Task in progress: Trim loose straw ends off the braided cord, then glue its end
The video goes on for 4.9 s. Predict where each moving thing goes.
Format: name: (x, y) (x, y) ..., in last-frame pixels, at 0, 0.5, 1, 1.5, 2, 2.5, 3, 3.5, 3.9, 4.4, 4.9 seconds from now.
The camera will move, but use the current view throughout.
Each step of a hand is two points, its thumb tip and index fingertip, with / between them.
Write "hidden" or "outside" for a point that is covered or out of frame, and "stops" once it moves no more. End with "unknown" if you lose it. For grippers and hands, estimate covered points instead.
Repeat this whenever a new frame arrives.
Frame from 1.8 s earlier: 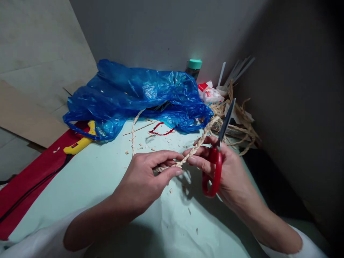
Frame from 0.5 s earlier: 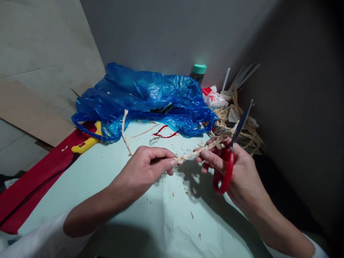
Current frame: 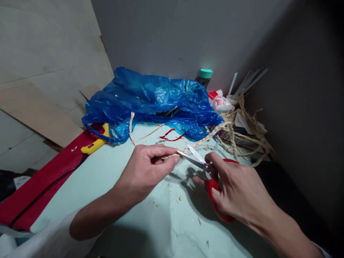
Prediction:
red-handled scissors: (209, 170) (206, 174) (208, 174) (205, 172) (204, 170) (202, 169) (202, 168) (202, 167) (201, 169) (217, 164) (221, 161)
braided straw cord: (202, 141) (202, 143) (203, 142) (203, 140) (201, 140) (197, 141) (197, 142) (195, 142) (198, 143) (199, 147) (192, 145)
left hand: (180, 158)/(183, 159) (181, 163)/(186, 166) (182, 161)/(183, 169) (180, 161)/(184, 167) (181, 160)/(183, 166) (180, 159)/(184, 164) (181, 160)/(183, 164) (181, 159)/(182, 163) (182, 162)/(190, 164) (188, 163)/(187, 163) (179, 155)/(184, 147)
right hand: (200, 176)/(210, 174) (210, 179)/(208, 177) (217, 179)/(210, 178) (206, 175)/(205, 171) (214, 177)/(205, 174) (208, 174)/(203, 172) (211, 172)/(203, 169) (211, 171)/(204, 171) (198, 174)/(204, 173) (208, 163)/(206, 160) (199, 167)/(205, 159)

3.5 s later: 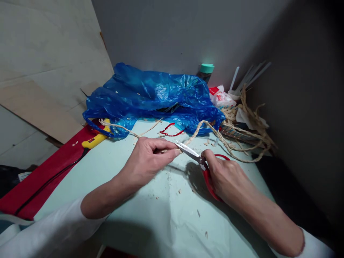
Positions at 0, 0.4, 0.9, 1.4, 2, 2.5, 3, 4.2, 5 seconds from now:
red-handled scissors: (202, 161) (201, 163) (217, 158) (220, 154) (244, 147) (253, 147) (247, 149) (206, 165) (206, 167)
braided straw cord: (195, 135) (198, 136) (198, 139) (192, 138) (206, 156) (213, 152) (208, 149) (201, 140) (201, 140)
left hand: (181, 152)/(182, 156) (182, 155)/(189, 157) (187, 156)/(187, 156) (179, 148)/(184, 141) (189, 164)/(191, 163) (189, 163)/(192, 162) (184, 155)/(193, 160) (186, 154)/(186, 178) (183, 147)/(185, 149)
right hand: (211, 165)/(204, 165) (197, 168)/(204, 167) (207, 157)/(206, 155) (199, 160)/(205, 152) (211, 151)/(217, 144) (211, 154)/(221, 142) (214, 149)/(222, 145) (217, 168)/(212, 165) (204, 169)/(205, 158)

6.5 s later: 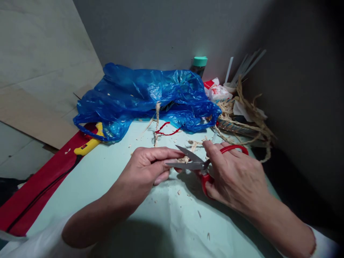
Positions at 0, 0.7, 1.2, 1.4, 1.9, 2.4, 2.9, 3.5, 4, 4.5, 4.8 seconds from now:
red-handled scissors: (205, 166) (204, 168) (204, 164) (227, 150) (242, 143) (254, 138) (226, 144) (207, 162) (202, 164) (202, 164) (200, 166)
braided straw cord: (193, 145) (192, 146) (193, 145) (195, 152) (202, 158) (199, 151) (194, 147) (188, 135) stops
left hand: (178, 164)/(190, 161) (179, 164)/(191, 166) (182, 161)/(190, 164) (187, 164)/(189, 166) (189, 164)/(190, 167) (173, 152)/(174, 155) (170, 147)/(176, 149) (176, 148)/(177, 147) (184, 158)/(184, 154) (185, 160)/(188, 161) (182, 160)/(186, 164)
right hand: (211, 170)/(203, 145) (210, 171)/(206, 168) (206, 165)/(204, 167) (200, 153)/(205, 145) (208, 148)/(217, 130) (217, 143)/(230, 125) (204, 147)/(213, 139) (195, 170)/(204, 167) (195, 169)/(197, 164) (203, 170)/(199, 163) (206, 175)/(196, 167)

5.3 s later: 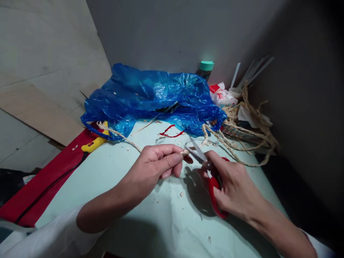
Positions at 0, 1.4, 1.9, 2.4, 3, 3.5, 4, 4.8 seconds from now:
red-handled scissors: (208, 166) (200, 170) (218, 162) (222, 157) (259, 144) (262, 143) (261, 141) (231, 152)
braided straw cord: (203, 142) (192, 141) (195, 144) (201, 152) (211, 153) (211, 153) (209, 152) (206, 150)
left hand: (186, 155)/(186, 170) (184, 161)/(180, 178) (189, 159)/(187, 169) (196, 176)/(185, 192) (188, 162)/(186, 175) (192, 165)/(189, 173) (190, 164)/(190, 170) (189, 163)/(193, 158)
right hand: (209, 175)/(207, 173) (207, 183)/(199, 178) (200, 161)/(202, 164) (198, 163)/(203, 153) (227, 142)/(238, 138) (229, 142)/(241, 138) (229, 140)/(235, 136) (201, 160)/(213, 145)

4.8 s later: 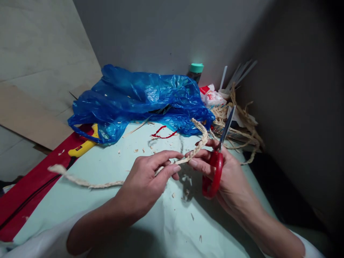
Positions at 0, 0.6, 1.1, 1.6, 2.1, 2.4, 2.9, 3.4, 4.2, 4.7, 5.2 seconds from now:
red-handled scissors: (218, 151) (208, 161) (198, 162) (201, 157) (215, 155) (233, 145) (201, 163) (198, 163) (197, 164) (207, 156) (201, 164)
braided straw cord: (196, 150) (178, 131) (194, 134) (196, 134) (198, 146) (200, 149) (189, 131) (193, 132) (190, 132) (185, 134) (186, 133)
left hand: (179, 163)/(183, 159) (167, 147)/(177, 140) (178, 161)/(191, 154) (177, 159)/(185, 148) (180, 168)/(188, 171) (180, 161)/(183, 165) (172, 155)/(170, 158) (173, 158)/(179, 164) (172, 158)/(181, 150) (173, 154)/(176, 148) (178, 160)/(183, 150)
right hand: (190, 160)/(202, 145) (190, 168)/(197, 154) (191, 167)/(193, 152) (199, 159)/(199, 160) (189, 156)/(197, 155) (204, 145)/(209, 145) (195, 167)/(200, 166) (196, 167)/(197, 162) (197, 167)/(199, 170) (196, 163)/(202, 164) (196, 165)/(201, 155)

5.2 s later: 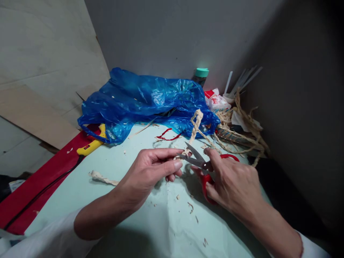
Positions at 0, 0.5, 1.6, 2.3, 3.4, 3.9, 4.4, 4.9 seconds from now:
red-handled scissors: (206, 167) (203, 169) (207, 168) (205, 168) (199, 165) (199, 165) (213, 158) (261, 103)
braided straw cord: (193, 136) (191, 134) (191, 135) (194, 137) (192, 131) (196, 132) (181, 95) (216, 89)
left hand: (186, 162)/(190, 153) (183, 163)/(189, 168) (173, 158)/(182, 151) (175, 155)/(182, 149) (176, 154)/(183, 147) (178, 155)/(185, 152) (167, 121)/(172, 122) (200, 98)/(203, 107)
right hand: (201, 168)/(206, 159) (205, 170)/(206, 170) (201, 172)/(204, 165) (215, 172)/(208, 173) (191, 172)/(200, 168) (198, 169)/(198, 168) (204, 160)/(205, 153) (223, 106)/(230, 106)

